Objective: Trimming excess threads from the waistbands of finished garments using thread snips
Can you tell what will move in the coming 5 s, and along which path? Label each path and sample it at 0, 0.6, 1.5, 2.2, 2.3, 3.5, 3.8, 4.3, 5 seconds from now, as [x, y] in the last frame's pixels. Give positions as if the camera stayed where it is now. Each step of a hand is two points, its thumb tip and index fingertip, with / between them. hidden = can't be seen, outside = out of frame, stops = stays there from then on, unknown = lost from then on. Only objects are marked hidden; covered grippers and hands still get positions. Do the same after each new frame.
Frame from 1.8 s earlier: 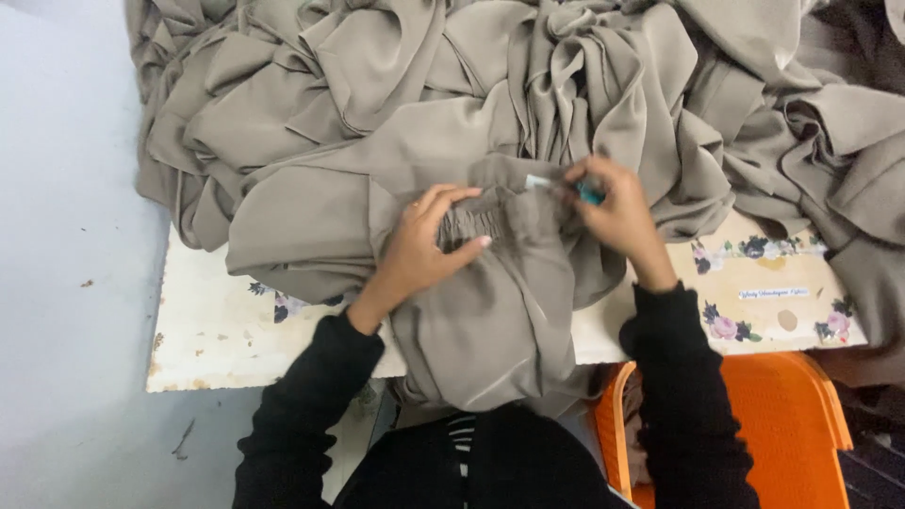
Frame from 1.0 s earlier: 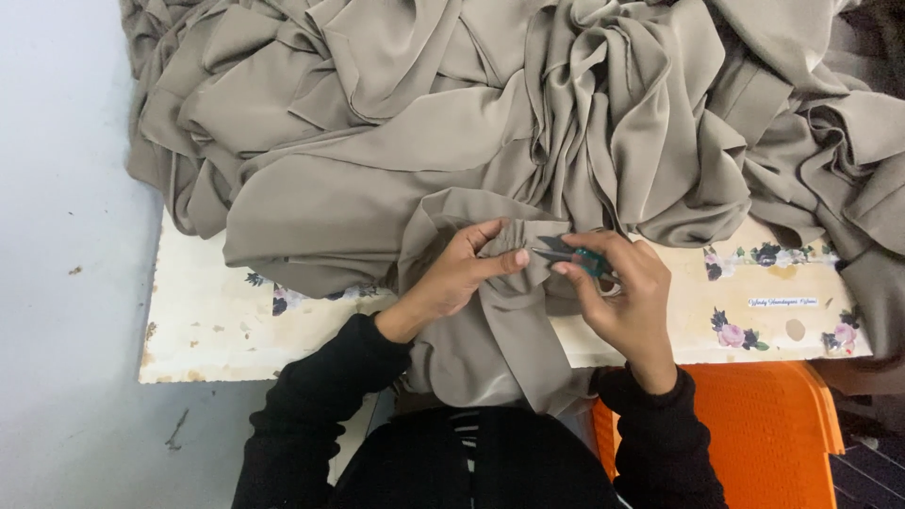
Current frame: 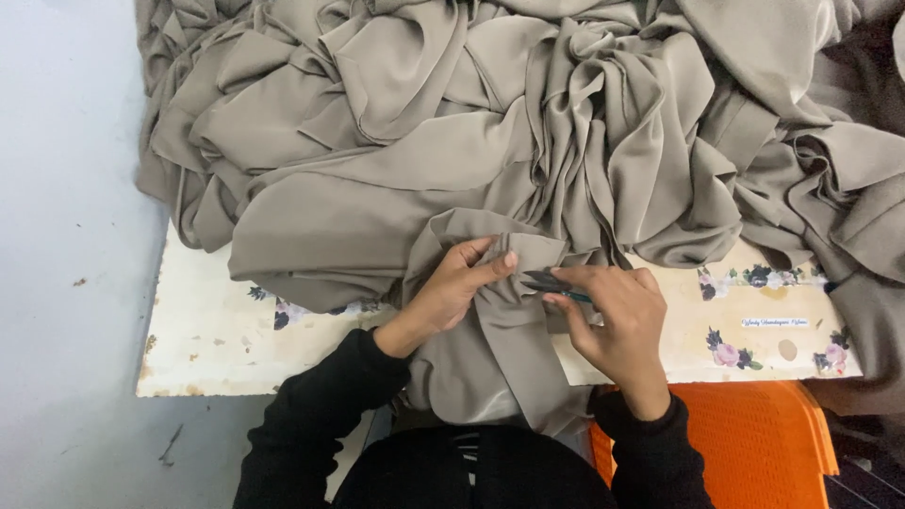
teal-handled thread snips: [557, 287] [550, 285] [541, 284] [588, 272] [594, 277] [565, 277] [586, 288] [551, 305] [580, 357]
left hand: [517, 255]/[527, 246] [526, 259]/[530, 250] [527, 258]/[533, 252] [536, 281]/[540, 263] [534, 279]/[537, 261] [529, 284]/[536, 270] [540, 293]/[543, 275] [523, 275]/[525, 266] [516, 283]/[519, 271]
right hand: [548, 288]/[556, 279] [549, 289]/[553, 279] [546, 285]/[551, 278] [551, 265]/[552, 257] [566, 264]/[559, 264] [553, 276]/[564, 267] [548, 289]/[573, 255] [557, 286]/[553, 281] [549, 358]/[564, 329]

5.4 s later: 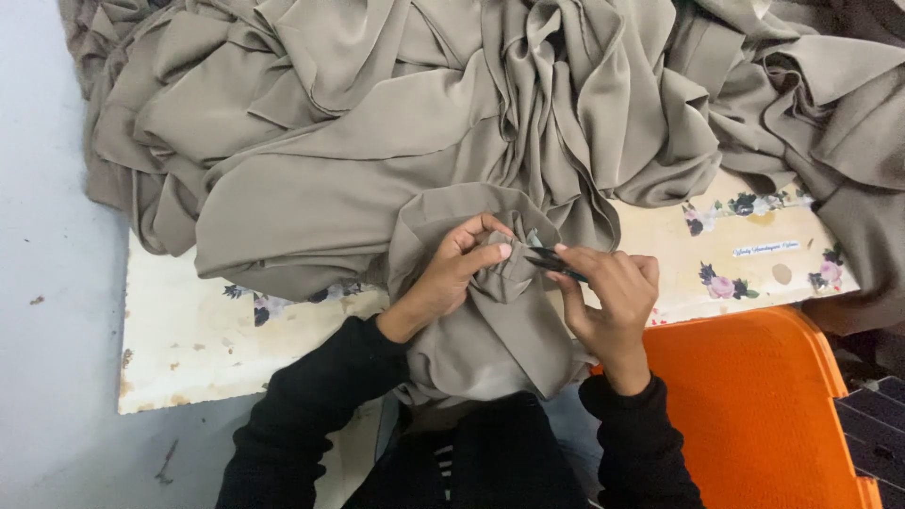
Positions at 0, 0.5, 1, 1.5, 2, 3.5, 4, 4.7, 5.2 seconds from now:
teal-handled thread snips: [556, 263] [553, 260] [577, 276] [535, 327] [563, 309] [523, 225] [508, 217] [511, 190] [511, 183]
taupe garment with elastic waistband: [488, 322] [488, 325] [487, 326] [493, 320] [489, 328] [462, 283] [465, 283] stops
left hand: [510, 251]/[511, 235] [515, 252]/[516, 235] [526, 271]/[528, 243] [472, 257]/[466, 233] [468, 253]/[446, 230] [470, 204]/[391, 116] [473, 215]/[419, 120] [457, 210]/[415, 125] [463, 213]/[421, 122]
right hand: [552, 261]/[556, 250] [556, 257]/[558, 254] [555, 264]/[554, 255] [549, 290]/[545, 294] [507, 293]/[521, 277] [476, 245]/[480, 237] [499, 208]/[487, 199] [492, 199]/[497, 179] [495, 190]/[501, 172]

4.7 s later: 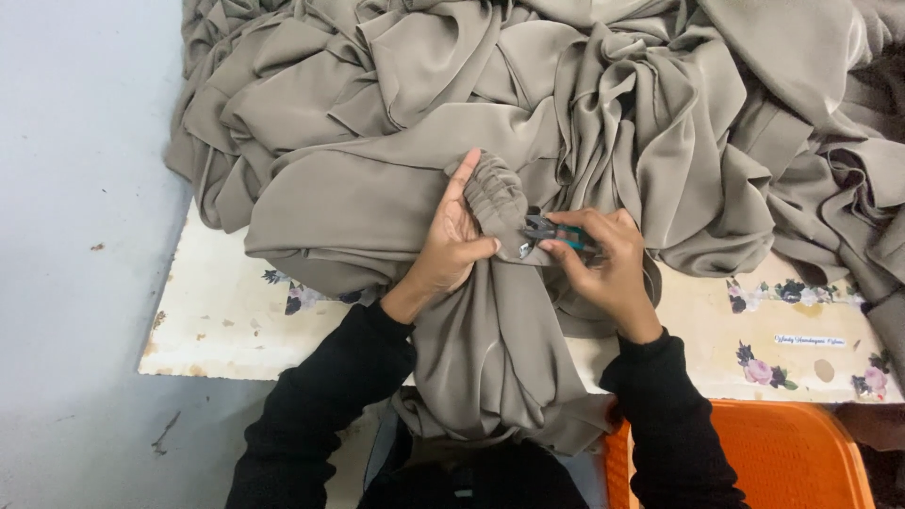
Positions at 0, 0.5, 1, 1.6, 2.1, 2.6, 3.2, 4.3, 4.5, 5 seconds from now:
teal-handled thread snips: [560, 235] [562, 228] [556, 230] [547, 233] [537, 238] [539, 242] [529, 248] [545, 290] [600, 312] [593, 299]
left hand: [500, 244]/[475, 157] [506, 249]/[483, 156] [509, 253]/[490, 160] [509, 252]/[489, 159] [514, 260]/[498, 166] [511, 265]/[500, 170] [514, 267]/[501, 171] [514, 258]/[518, 175] [514, 251]/[508, 169] [533, 283]/[528, 186]
right hand: [539, 240]/[548, 222] [544, 232]/[554, 216] [544, 231]/[547, 224] [542, 235]/[544, 227] [537, 238]/[539, 230] [529, 246]/[538, 230] [525, 247]/[532, 244] [523, 261]/[525, 254] [565, 278]/[555, 284] [572, 258]/[574, 259]

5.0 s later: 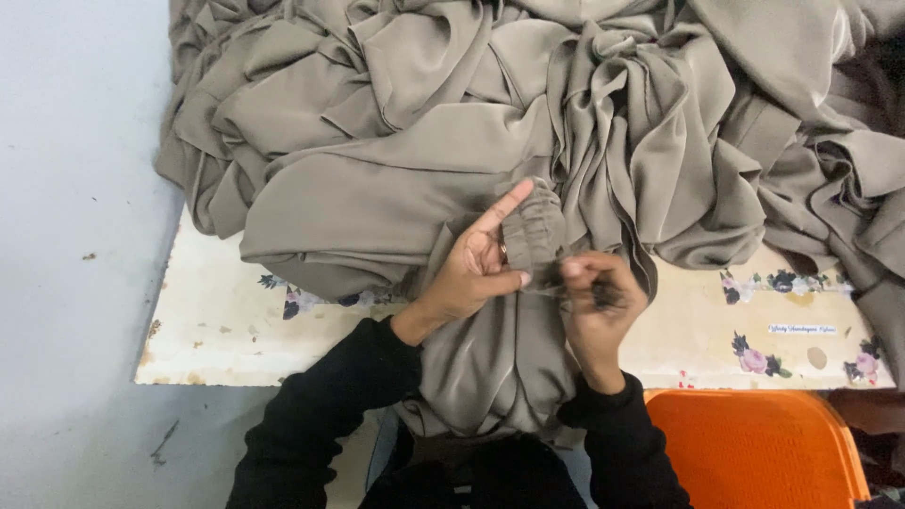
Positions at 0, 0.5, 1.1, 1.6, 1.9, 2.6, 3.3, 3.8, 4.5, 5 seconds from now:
teal-handled thread snips: [591, 293] [563, 281] [566, 280] [547, 286] [546, 284] [590, 326] [625, 428] [593, 374] [600, 389] [583, 389]
taupe garment with elastic waistband: [501, 332] [498, 329] [496, 331] [490, 335] [493, 334] [513, 334] [520, 361] [526, 386] [530, 385] [522, 379]
left hand: [531, 279]/[523, 182] [528, 272]/[509, 177] [527, 277]/[511, 182] [523, 277]/[511, 189] [522, 277]/[508, 185] [519, 275]/[471, 178] [515, 334]/[432, 240] [525, 372]/[442, 272] [531, 397]/[439, 281] [525, 398]/[437, 288]
right hand: [570, 252]/[571, 253] [559, 282]/[569, 270] [559, 275]/[568, 268] [534, 279]/[548, 269] [536, 283]/[545, 275] [540, 309]/[553, 302] [593, 410]/[583, 418] [573, 374]/[591, 353] [584, 389]/[602, 368] [559, 378]/[571, 365]

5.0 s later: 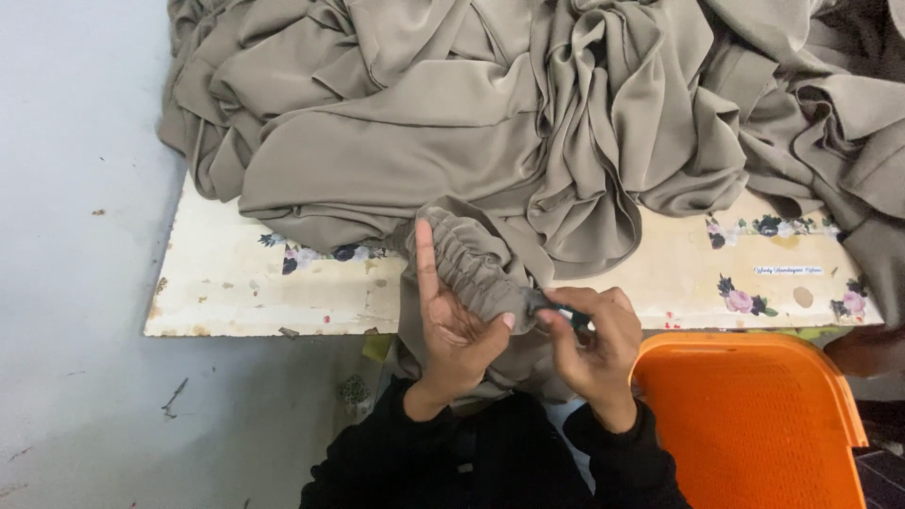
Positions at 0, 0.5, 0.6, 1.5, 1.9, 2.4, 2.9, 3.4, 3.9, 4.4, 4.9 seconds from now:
teal-handled thread snips: [564, 312] [556, 316] [556, 316] [570, 325] [579, 357] [556, 381] [577, 344] [602, 327] [587, 324] [584, 336] [594, 383]
left hand: [509, 321]/[424, 225] [489, 307]/[410, 224] [486, 306]/[408, 223] [503, 324]/[425, 226] [501, 321]/[427, 226] [498, 309]/[415, 227] [510, 322]/[441, 239] [527, 333]/[440, 268] [530, 338]/[476, 264] [530, 330]/[420, 253] [529, 321]/[402, 264]
right hand: [541, 304]/[553, 291] [539, 315]/[549, 299] [536, 316]/[546, 298] [549, 324]/[557, 307] [525, 344]/[545, 319] [533, 380]/[532, 345] [535, 341]/[556, 318] [564, 299]/[566, 290] [536, 310]/[537, 309] [531, 335]/[548, 302] [552, 360]/[570, 350]

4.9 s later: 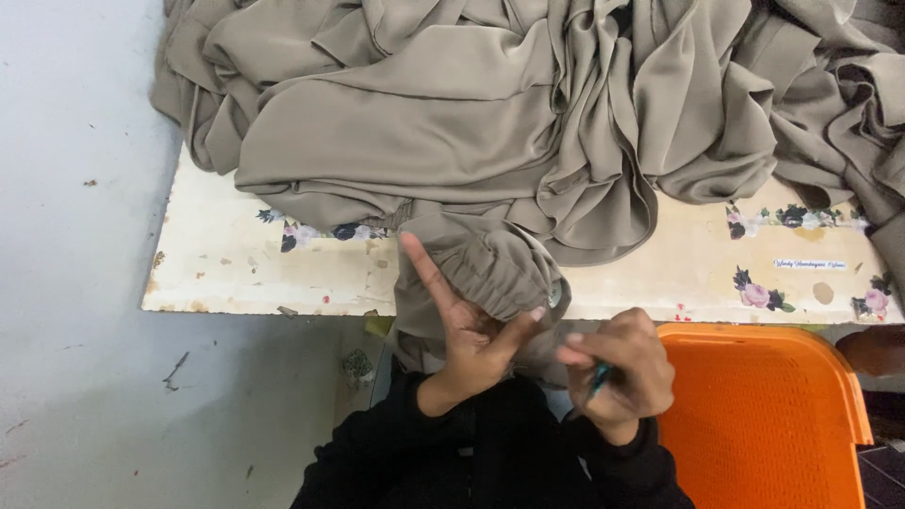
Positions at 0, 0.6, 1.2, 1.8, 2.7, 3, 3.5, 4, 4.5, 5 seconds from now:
teal-handled thread snips: [600, 376] [594, 315] [593, 318] [596, 318] [611, 343] [611, 341] [565, 337] [599, 295] [742, 320] [593, 287]
taupe garment with elastic waistband: [503, 291] [509, 324] [506, 330] [512, 337] [513, 340] [511, 339] [503, 342] [506, 336] [503, 328] [495, 336]
left hand: [535, 309]/[403, 244] [508, 310]/[499, 245] [546, 311]/[497, 293] [533, 304]/[508, 309] [537, 309]/[508, 309] [539, 311]/[509, 305] [550, 316]/[536, 299] [541, 299]/[543, 286] [506, 269]/[516, 267] [532, 285]/[518, 256]
right hand: [556, 350]/[576, 341] [556, 306]/[550, 294] [586, 303]/[568, 293] [555, 333]/[549, 282] [569, 332]/[596, 334] [570, 328]/[594, 331] [563, 297]/[559, 295] [559, 286]/[561, 293] [710, 287]/[746, 270] [524, 280]/[536, 274]

